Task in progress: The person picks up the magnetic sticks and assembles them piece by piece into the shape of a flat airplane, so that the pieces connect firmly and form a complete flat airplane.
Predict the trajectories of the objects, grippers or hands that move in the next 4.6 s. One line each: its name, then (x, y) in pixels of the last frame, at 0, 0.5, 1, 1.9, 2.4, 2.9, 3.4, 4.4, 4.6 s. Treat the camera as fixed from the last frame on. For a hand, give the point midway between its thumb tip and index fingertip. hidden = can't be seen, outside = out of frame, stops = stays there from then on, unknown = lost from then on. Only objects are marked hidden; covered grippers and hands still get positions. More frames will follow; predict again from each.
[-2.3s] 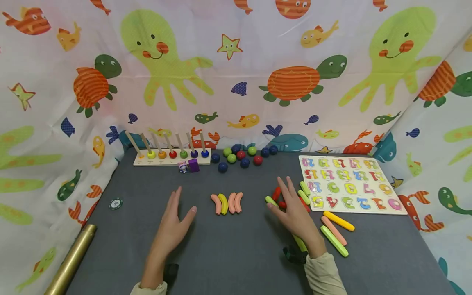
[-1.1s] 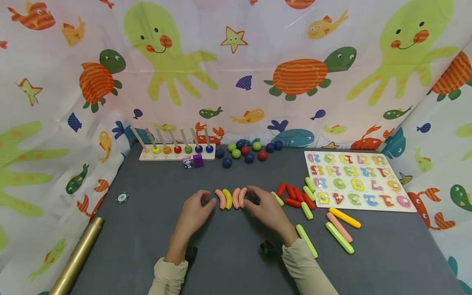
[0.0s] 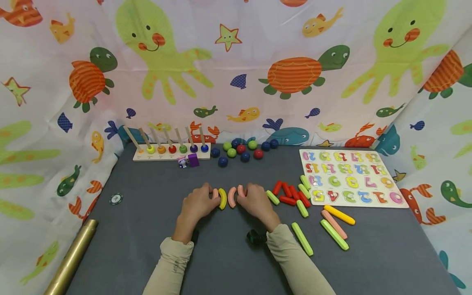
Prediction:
pink curved magnetic stick: (215, 194) (211, 192) (214, 198) (207, 222) (187, 222) (183, 211) stops
pink curved magnetic stick: (240, 191) (243, 190) (234, 197) (217, 202) (193, 200) (184, 187) stops
short red magnetic stick: (288, 201) (288, 201) (288, 201) (288, 201) (288, 201) hidden hidden (201, 188) (201, 188)
left hand: (217, 196) (214, 194) (217, 192) (216, 206) (199, 201) (189, 190) stops
right hand: (246, 197) (245, 197) (234, 197) (222, 197) (202, 196) (268, 186) (277, 194) (203, 189) (211, 187)

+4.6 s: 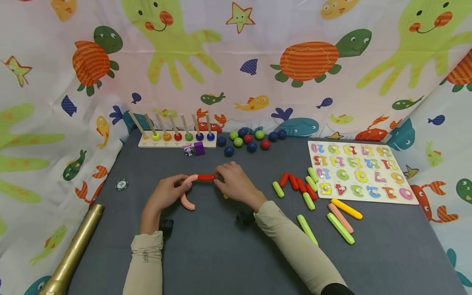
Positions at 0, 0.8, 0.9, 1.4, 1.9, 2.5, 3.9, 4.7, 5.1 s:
short red magnetic stick: (284, 179) (283, 181) (281, 181) (251, 176) (208, 200) (199, 206) stops
red magnetic ball: (265, 145) (265, 145) (265, 145) (265, 145) (265, 145) (265, 145) (261, 149) (213, 173) (212, 178)
left hand: (194, 180) (192, 178) (192, 178) (191, 178) (191, 177) (192, 179) (204, 177) stops
right hand: (217, 178) (285, 179) (284, 178) (248, 176) (209, 200) (199, 206) (258, 149) (212, 172) (240, 138)

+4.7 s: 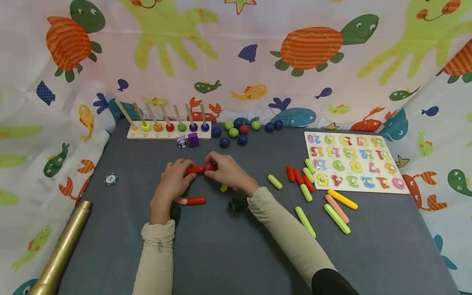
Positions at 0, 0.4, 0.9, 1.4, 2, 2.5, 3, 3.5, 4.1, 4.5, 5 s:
short red magnetic stick: (291, 174) (291, 174) (291, 174) (291, 174) (291, 174) (291, 174) (291, 174) (291, 174) (291, 174) (291, 174) (280, 163)
red magnetic ball: (244, 129) (246, 130) (249, 130) (217, 186) (210, 206) stops
short green magnetic stick: (275, 181) (275, 181) (275, 181) (275, 181) (275, 181) (254, 179) (229, 177) (265, 170) (267, 171) (240, 163) (271, 162)
left hand: (198, 170) (198, 171) (197, 172) (201, 202) (202, 208) stops
right hand: (208, 166) (236, 130) (244, 130) (216, 185) (210, 204) (271, 183) (229, 179) (263, 167) (271, 166) (241, 163) (275, 163)

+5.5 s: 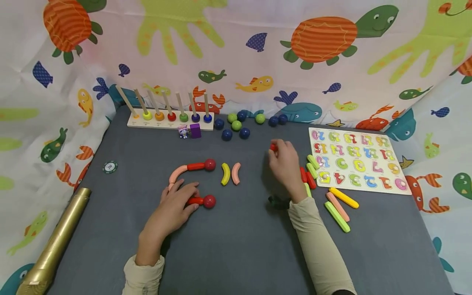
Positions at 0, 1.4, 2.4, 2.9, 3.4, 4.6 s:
short red magnetic stick: (274, 147) (211, 157) stops
short red magnetic stick: (303, 175) hidden (208, 217) (210, 210) (208, 215) (207, 217)
short green magnetic stick: (308, 189) hidden (204, 239) (208, 235) (294, 171) (304, 163)
blue magnetic ball: (244, 133) (244, 133) (244, 133) (244, 133) (244, 133) (217, 145)
left hand: (201, 203) (201, 202) (202, 201) (210, 216) (211, 215) (213, 162)

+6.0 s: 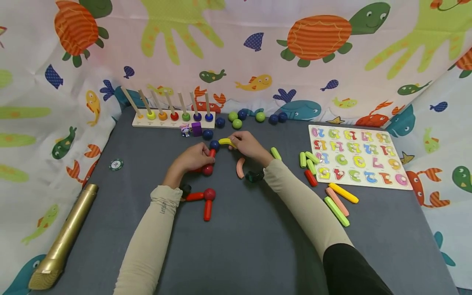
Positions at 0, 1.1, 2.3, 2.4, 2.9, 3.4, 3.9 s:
long green magnetic stick: (306, 213) (306, 213) (306, 213) (306, 213) (249, 188) (245, 172) (241, 168)
blue magnetic ball: (208, 134) (235, 127) (247, 145) stops
left hand: (213, 158) (221, 146) (229, 142) stops
right hand: (230, 139) (228, 129) (296, 184) (300, 199) (250, 183) (244, 168) (242, 162)

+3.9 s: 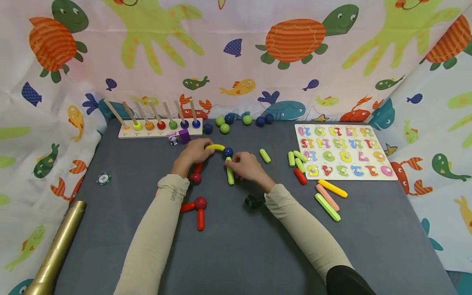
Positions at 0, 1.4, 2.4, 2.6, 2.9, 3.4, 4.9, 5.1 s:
short green magnetic stick: (265, 156) (265, 156) (265, 156) (265, 156) (265, 156) (262, 151) (210, 180) (210, 180)
long green magnetic stick: (230, 171) (228, 165) (229, 163) (230, 162) (229, 161) (228, 161) (227, 160) (224, 160)
green magnetic ball: (225, 129) (225, 129) (240, 148) (243, 153) (234, 175) (234, 178) (231, 178) (224, 179)
left hand: (216, 149) (212, 149) (229, 167) (229, 166) (230, 164) (226, 163) (202, 180) (202, 180)
right hand: (231, 166) (232, 151) (243, 142) (243, 162) (235, 184) (253, 163) (229, 179) (223, 180)

